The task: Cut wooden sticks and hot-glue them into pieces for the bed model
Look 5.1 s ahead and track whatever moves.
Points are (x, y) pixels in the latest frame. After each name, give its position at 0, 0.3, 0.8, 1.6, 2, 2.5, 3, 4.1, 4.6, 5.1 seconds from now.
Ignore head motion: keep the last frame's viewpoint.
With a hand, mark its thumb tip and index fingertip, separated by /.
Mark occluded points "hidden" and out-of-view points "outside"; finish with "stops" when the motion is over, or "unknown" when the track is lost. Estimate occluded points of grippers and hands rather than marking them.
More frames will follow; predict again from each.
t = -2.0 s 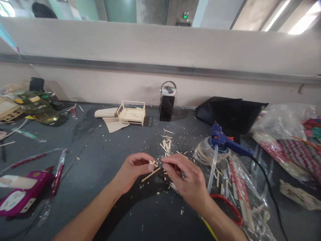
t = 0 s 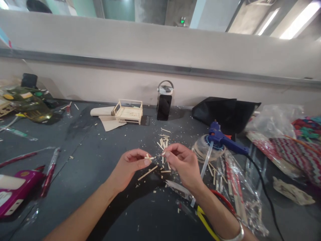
small glued wooden stick assembly: (149, 158) (154, 162) (153, 163) (153, 163) (153, 164) (151, 157) (152, 158) (152, 158) (152, 160) (153, 162)
short wooden stick: (160, 155) (159, 161) (156, 162) (156, 163) (156, 164) hidden hidden hidden hidden hidden
left hand: (151, 161)/(149, 158) (154, 165)/(153, 162) (154, 166)/(153, 163) (155, 167)/(153, 165) (155, 167)/(152, 165) (150, 160)/(149, 156) (153, 160)/(152, 158) (154, 162)/(154, 159) stops
right hand: (165, 152)/(163, 155) (162, 159)/(161, 162) (159, 161)/(158, 164) (160, 162)/(157, 166) (159, 164)/(157, 165) (155, 163)/(155, 157) (156, 159)/(156, 163) (157, 160)/(156, 163) (158, 162)/(156, 165) (161, 159)/(157, 158)

